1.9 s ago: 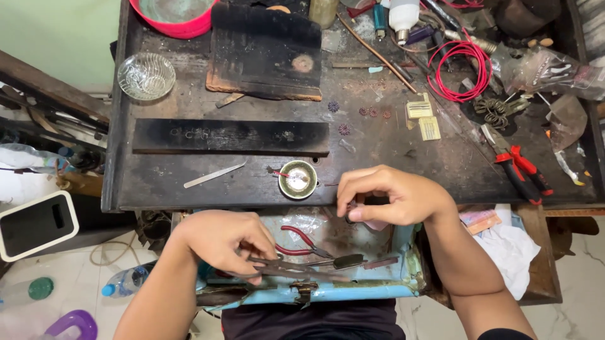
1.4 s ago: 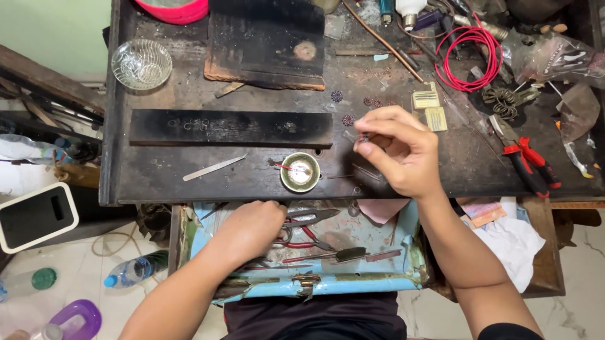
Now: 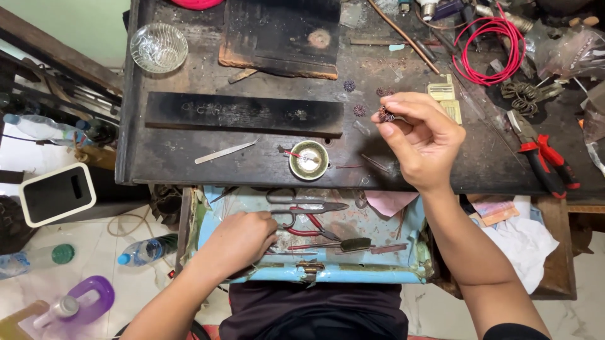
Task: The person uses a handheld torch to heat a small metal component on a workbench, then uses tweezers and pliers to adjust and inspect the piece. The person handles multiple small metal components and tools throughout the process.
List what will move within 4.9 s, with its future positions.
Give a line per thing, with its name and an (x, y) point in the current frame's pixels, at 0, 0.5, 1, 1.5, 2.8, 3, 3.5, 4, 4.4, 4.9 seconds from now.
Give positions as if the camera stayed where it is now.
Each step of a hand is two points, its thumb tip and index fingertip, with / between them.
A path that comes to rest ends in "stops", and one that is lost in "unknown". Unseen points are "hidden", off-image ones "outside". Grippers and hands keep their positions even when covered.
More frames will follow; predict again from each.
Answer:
small coiled copper wire ornament: (387, 114) (384, 117) (384, 123) (380, 133) (376, 135) (376, 133) (379, 131) (363, 144) (357, 150) (359, 154)
slim metal hand file: hidden hidden hidden hidden (195, 233) (254, 207) (343, 144) (341, 161) stops
left hand: (271, 237)/(267, 236) (235, 196)/(228, 205) (235, 205)/(231, 201) (243, 195)/(230, 199) (204, 230)/(199, 237) (228, 217)/(244, 209) (339, 157)/(344, 144) (335, 174)/(346, 141) (334, 174)/(345, 143) (335, 176)/(345, 148)
right hand: (383, 122)/(389, 107) (380, 125)/(386, 109) (380, 131)/(384, 117) (377, 145)/(394, 130) (374, 146)/(386, 133) (375, 143)/(387, 134) (376, 143)/(390, 133) (360, 152)/(375, 144) (355, 156)/(367, 159) (358, 160)/(367, 165)

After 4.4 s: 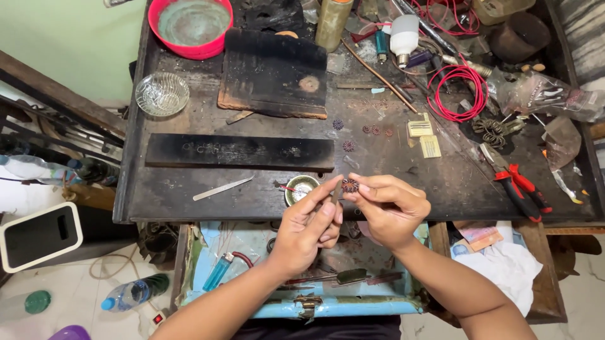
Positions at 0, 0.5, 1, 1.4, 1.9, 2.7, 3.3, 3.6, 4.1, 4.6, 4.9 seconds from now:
large metal scissors: (324, 241) (324, 241) (324, 241) (324, 241) (324, 241) (324, 241) (324, 241) (324, 241) (305, 238) (338, 212) (340, 212)
small coiled copper wire ornament: (350, 185) (352, 189) (354, 189) (352, 187) (354, 187) (356, 191) (368, 159) (374, 165) (374, 170) stops
left hand: (329, 208)/(338, 179) (330, 210)/(338, 183) (329, 208)/(340, 188) (325, 206)/(338, 186) (329, 207)/(341, 184) (333, 208)/(346, 190) (348, 263)/(359, 255) (316, 265)/(319, 263) (262, 258)/(274, 249) (276, 261)/(260, 273) (289, 259)/(259, 269)
right hand: (348, 191)/(359, 193) (351, 194)/(360, 198) (353, 192)/(362, 197) (352, 193)/(361, 193) (352, 192)/(362, 186) (353, 193)/(365, 194) (367, 169)/(378, 157) (370, 174)/(388, 155) (373, 180)/(383, 164) (371, 180)/(378, 164) (371, 181)/(378, 164)

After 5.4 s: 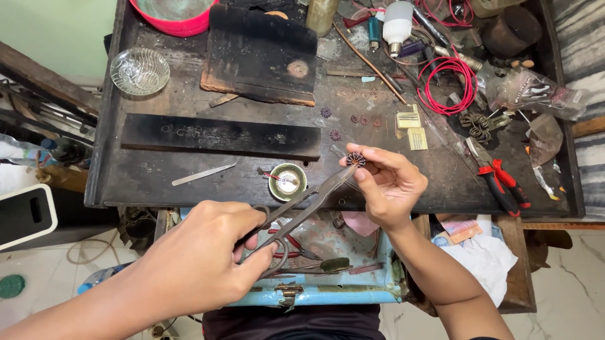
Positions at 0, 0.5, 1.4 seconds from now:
large metal scissors: (304, 207) (296, 206) (289, 204)

